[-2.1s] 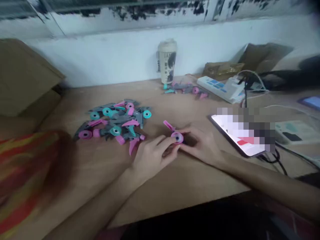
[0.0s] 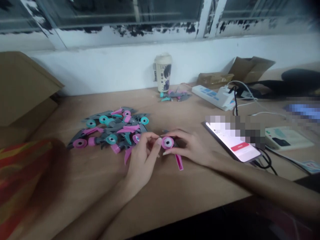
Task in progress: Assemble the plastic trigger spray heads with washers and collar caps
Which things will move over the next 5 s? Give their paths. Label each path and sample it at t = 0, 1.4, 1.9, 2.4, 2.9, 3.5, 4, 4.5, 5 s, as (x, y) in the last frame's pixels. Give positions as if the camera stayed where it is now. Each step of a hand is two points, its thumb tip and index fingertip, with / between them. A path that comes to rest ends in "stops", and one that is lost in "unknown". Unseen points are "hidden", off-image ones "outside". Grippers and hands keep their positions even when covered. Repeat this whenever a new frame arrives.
pink and grey trigger spray head: (173, 145) (176, 154) (175, 152) (179, 144) (177, 148) (178, 149) (179, 150) (177, 147) (178, 143)
white round washer: (168, 143) hidden hidden (169, 140) (172, 145) (173, 147) (173, 146) (173, 146) (174, 140)
left hand: (160, 142)/(159, 141) (167, 155)/(170, 146) (165, 153)/(165, 159) (165, 142)/(167, 149) (168, 148)/(163, 157) (168, 150)/(170, 150) (170, 150)/(170, 149) (170, 148)/(169, 152) (159, 145)/(166, 147)
right hand: (167, 155)/(163, 139) (170, 157)/(167, 149) (170, 154)/(168, 148) (171, 153)/(169, 137) (172, 158)/(167, 140) (172, 160)/(168, 143) (171, 160)/(168, 144) (170, 156)/(168, 140) (169, 152)/(170, 138)

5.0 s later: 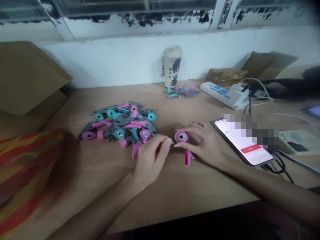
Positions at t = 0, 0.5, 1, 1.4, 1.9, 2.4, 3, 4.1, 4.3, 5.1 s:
pink and grey trigger spray head: (184, 139) (126, 107) (149, 124) stops
teal and grey trigger spray head: (173, 93) (173, 93) (173, 93) (171, 84) (188, 140) (196, 160) (195, 143) (188, 157) (189, 157) (182, 146)
left hand: (166, 141)/(172, 144) (179, 155)/(174, 166) (180, 156)/(176, 162) (180, 157)/(176, 163) (182, 158)/(179, 166) (186, 159)/(179, 159) (175, 145)/(173, 143) (183, 161)/(186, 153) (183, 159)/(185, 154) (174, 149)/(175, 139)
right hand: (175, 148)/(176, 135) (110, 112)/(122, 100) (171, 93)/(171, 88) (162, 95)/(161, 90) (186, 113)/(191, 125) (193, 167)/(197, 158) (195, 142)/(188, 137) (183, 140)/(188, 151) (183, 141)/(189, 152) (181, 147)/(179, 126)

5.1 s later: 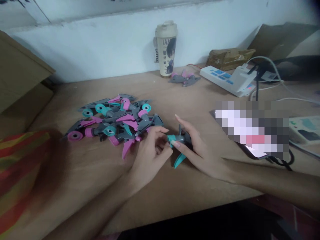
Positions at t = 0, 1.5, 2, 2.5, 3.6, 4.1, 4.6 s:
left hand: (169, 146)/(170, 135) (169, 139)/(170, 139) (170, 142)/(171, 138) (174, 143)/(173, 144) (172, 145)/(177, 140) (173, 145)/(177, 144) (172, 143)/(173, 144)
right hand: (177, 143)/(174, 120) (178, 148)/(172, 130) (178, 151)/(172, 132) (179, 152)/(172, 136) (180, 150)/(175, 133) (179, 154)/(174, 136) (178, 151)/(174, 135)

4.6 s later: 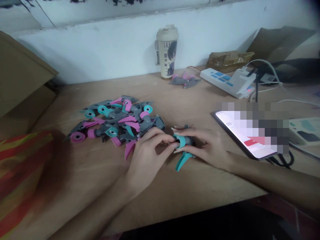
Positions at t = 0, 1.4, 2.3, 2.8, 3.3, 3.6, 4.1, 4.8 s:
teal and grey trigger spray head: (185, 143) (182, 144) (162, 109) (132, 128) stops
pink and grey trigger spray head: (178, 81) (178, 81) (178, 81) (176, 84) (175, 86) (175, 115) (185, 138) (186, 151)
pink and grey trigger spray head: (190, 81) (190, 81) (190, 81) (188, 81) (186, 81) (190, 105) (195, 120) (197, 119)
left hand: (174, 144)/(175, 144) (171, 151)/(171, 151) (176, 149)/(176, 161) (185, 163)/(179, 168) (184, 165)/(182, 165) (183, 162)/(181, 167) (178, 153)/(177, 158) (180, 156)/(181, 150)
right hand: (180, 151)/(176, 135) (174, 163)/(164, 145) (149, 122)/(148, 109) (154, 90)/(161, 80) (174, 94)/(175, 87) (181, 125)/(175, 111) (183, 142)/(182, 129) (183, 160)/(179, 150)

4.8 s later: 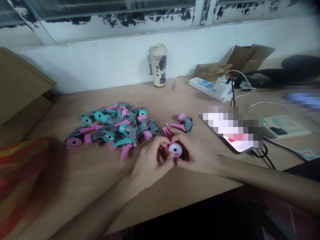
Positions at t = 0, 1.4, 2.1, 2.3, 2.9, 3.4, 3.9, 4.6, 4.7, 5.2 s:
pink and grey trigger spray head: (176, 149) (175, 150) (172, 145) (172, 142) (173, 142) (173, 142) (173, 144) (173, 145) (173, 145) (175, 140)
left hand: (172, 154)/(172, 148) (170, 160)/(167, 153) (168, 151)/(164, 147) (169, 153)/(168, 149) (170, 153)/(173, 147) (172, 153)/(175, 147) (171, 151)/(170, 151) (169, 150)/(171, 150) (168, 150)/(170, 151) (165, 146)/(169, 148)
right hand: (175, 158)/(171, 148) (170, 172)/(168, 154) (172, 160)/(167, 146) (173, 156)/(168, 143) (172, 154)/(171, 144) (172, 151)/(171, 144) (172, 155)/(172, 147) (169, 157)/(170, 146) (169, 157)/(170, 146) (173, 154)/(173, 142)

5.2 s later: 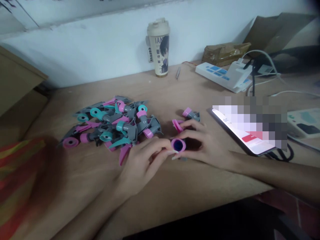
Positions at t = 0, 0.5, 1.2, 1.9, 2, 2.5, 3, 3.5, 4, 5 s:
pink and grey trigger spray head: (179, 144) (179, 149) (180, 148) (179, 152) (178, 152) (179, 151) (178, 150) (179, 149) (179, 146) (181, 146)
left hand: (167, 150)/(172, 152) (173, 154)/(181, 153) (175, 154)/(177, 149) (175, 154)/(176, 150) (176, 156)/(177, 152) (175, 154)/(176, 151) (175, 153)/(172, 156) (172, 153)/(174, 156) (169, 159)/(178, 156) (177, 161)/(182, 157)
right hand: (176, 157)/(176, 143) (176, 165)/(173, 147) (177, 160)/(173, 146) (176, 162)/(174, 148) (176, 163)/(174, 150) (176, 162)/(174, 148) (175, 160)/(174, 147) (176, 159)/(174, 146) (177, 157)/(175, 144) (177, 159)/(176, 143)

